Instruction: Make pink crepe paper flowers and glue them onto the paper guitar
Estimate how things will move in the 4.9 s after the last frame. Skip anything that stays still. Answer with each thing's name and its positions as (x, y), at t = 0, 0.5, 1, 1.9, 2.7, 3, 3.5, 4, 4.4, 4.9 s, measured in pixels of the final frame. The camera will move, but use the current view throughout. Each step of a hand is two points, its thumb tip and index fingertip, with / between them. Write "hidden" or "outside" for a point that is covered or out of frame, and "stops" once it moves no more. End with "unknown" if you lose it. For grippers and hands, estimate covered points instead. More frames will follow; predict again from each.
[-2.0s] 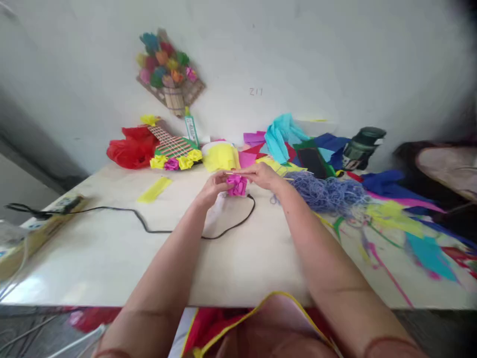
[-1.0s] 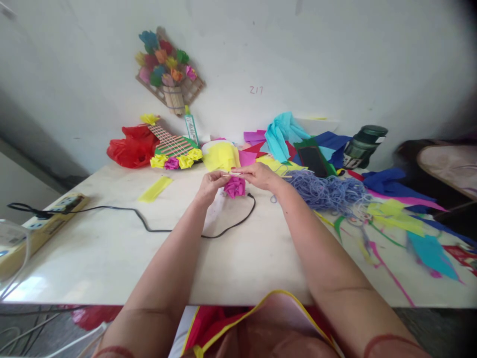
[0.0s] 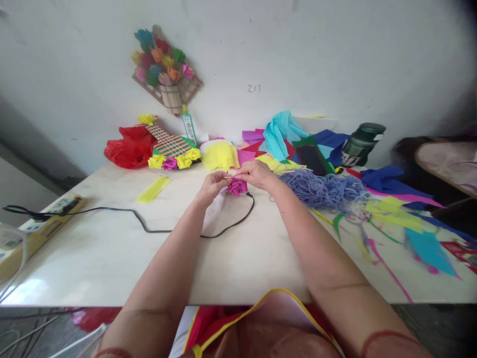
pink crepe paper flower: (237, 186) (237, 186) (236, 187) (238, 185) (236, 183) (235, 184) (234, 183) (227, 179) (215, 174) (214, 173)
thin wooden stick: hidden hidden hidden hidden hidden hidden hidden (237, 170) (231, 157) (228, 156)
white hot glue gun: (243, 194) (243, 194) (243, 194) (243, 194) (243, 194) (243, 194) (243, 194) (243, 194) (225, 189) (236, 180)
left hand: (234, 181)/(232, 180) (231, 179)/(231, 180) (233, 178)/(231, 181) (239, 184)/(233, 174) (237, 183)/(233, 174) (236, 184)/(233, 174) (228, 173)/(230, 179) (221, 169)/(222, 177) (207, 166)/(209, 175) (204, 166)/(208, 173)
right hand: (236, 177)/(234, 177) (236, 177)/(234, 175) (236, 178)/(235, 178) (238, 176)/(237, 178) (238, 175)/(238, 177) (239, 175)/(237, 177) (235, 175)/(234, 177) (238, 165)/(238, 168) (234, 193)/(231, 181) (247, 183)/(247, 181)

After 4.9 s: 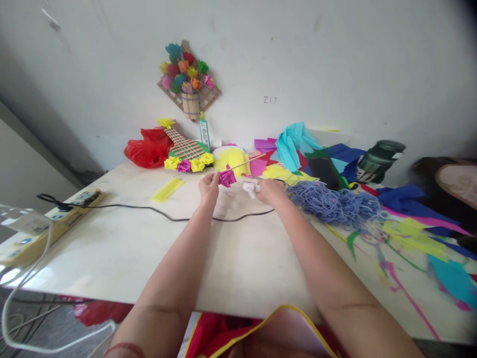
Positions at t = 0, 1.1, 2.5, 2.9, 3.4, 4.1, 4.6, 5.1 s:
pink crepe paper flower: (227, 178) (236, 184) (236, 182) (224, 176) (226, 176) (237, 185) stops
thin wooden stick: (243, 163) (237, 175) (238, 174) (242, 162) (245, 160) (248, 179) stops
white hot glue gun: (252, 188) (263, 170) (264, 169) (261, 178) (239, 191) (251, 195) stops
left hand: (219, 171)/(222, 178) (230, 173)/(227, 185) (231, 172)/(229, 183) (217, 167)/(216, 179) (218, 167)/(218, 177) (232, 175)/(232, 183) (237, 178)/(238, 182) (240, 188)/(238, 174)
right hand: (259, 191)/(258, 188) (262, 184)/(265, 183) (262, 183)/(265, 182) (262, 191)/(259, 188) (246, 195)/(242, 188) (251, 178)/(252, 182) (249, 180)/(242, 177) (248, 181)/(241, 178)

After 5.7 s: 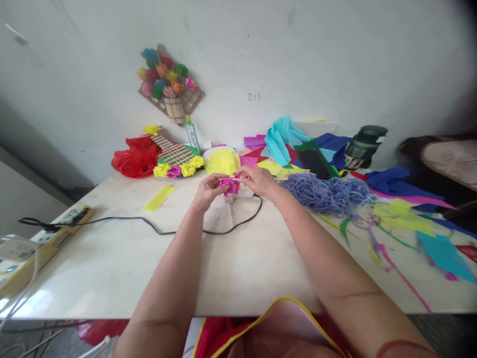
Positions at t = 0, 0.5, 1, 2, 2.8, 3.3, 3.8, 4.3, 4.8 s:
right hand: (239, 180)/(236, 175) (244, 177)/(245, 179) (244, 178)/(247, 180) stops

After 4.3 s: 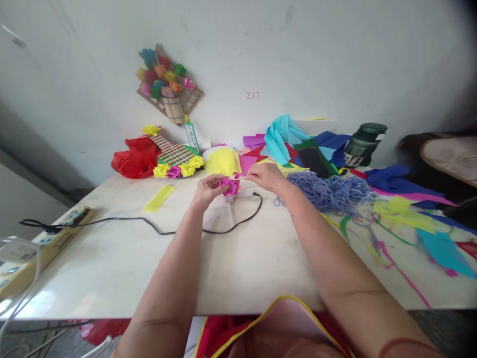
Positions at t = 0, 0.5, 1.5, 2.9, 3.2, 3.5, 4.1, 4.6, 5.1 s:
pink crepe paper flower: (230, 186) (229, 185) (230, 182) (238, 193) (236, 195) (234, 192) (233, 197) (231, 197) (227, 195)
thin wooden stick: (244, 177) (245, 175) (247, 166) (236, 170) (236, 172) (237, 168) (237, 180) stops
left hand: (230, 188)/(228, 178) (230, 187)/(227, 178) (229, 184)/(225, 172) (235, 183)/(233, 189) (234, 186)/(233, 189) (232, 185)/(231, 189) (235, 187)/(235, 188) (233, 188)/(235, 187) (228, 184)/(232, 185)
right hand: (243, 177)/(250, 180) (247, 176)/(251, 178) (240, 172)/(245, 180) (236, 178)/(240, 182) (234, 180)/(239, 184) (239, 169)/(240, 179) (237, 183)/(231, 182) (236, 184)/(230, 183) (235, 184)/(226, 181)

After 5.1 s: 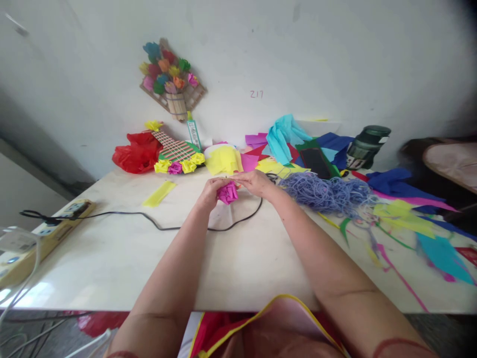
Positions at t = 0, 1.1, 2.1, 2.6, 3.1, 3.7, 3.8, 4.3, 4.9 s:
left hand: (229, 182)/(233, 183) (232, 182)/(234, 184) (234, 185)/(232, 189) (235, 182)/(230, 191) (233, 181)/(232, 188) (234, 183)/(228, 192) (234, 184)/(230, 191) (235, 185)/(232, 191) (240, 190)/(235, 182)
right hand: (236, 182)/(227, 178) (234, 178)/(232, 182) (236, 183)/(233, 183) (237, 184)/(235, 185) (238, 184)/(236, 184) (238, 185)/(237, 185) (238, 186)/(237, 185) (238, 188)/(237, 188) (239, 181)/(239, 182)

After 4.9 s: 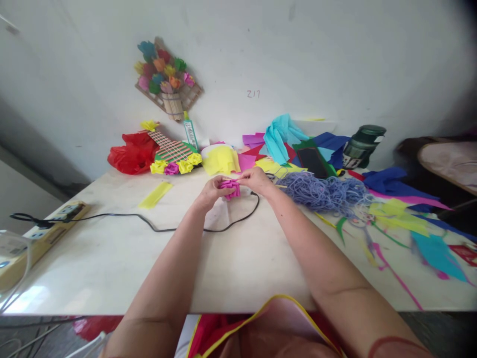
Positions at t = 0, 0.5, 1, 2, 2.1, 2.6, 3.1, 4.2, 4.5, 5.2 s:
left hand: (236, 191)/(232, 183) (234, 189)/(231, 183) (234, 189)/(230, 184) (234, 189)/(227, 178) (233, 188)/(228, 177) (227, 180)/(224, 189) (226, 183)/(224, 190) (234, 187)/(230, 179) (232, 185)/(227, 178) (231, 186)/(225, 179)

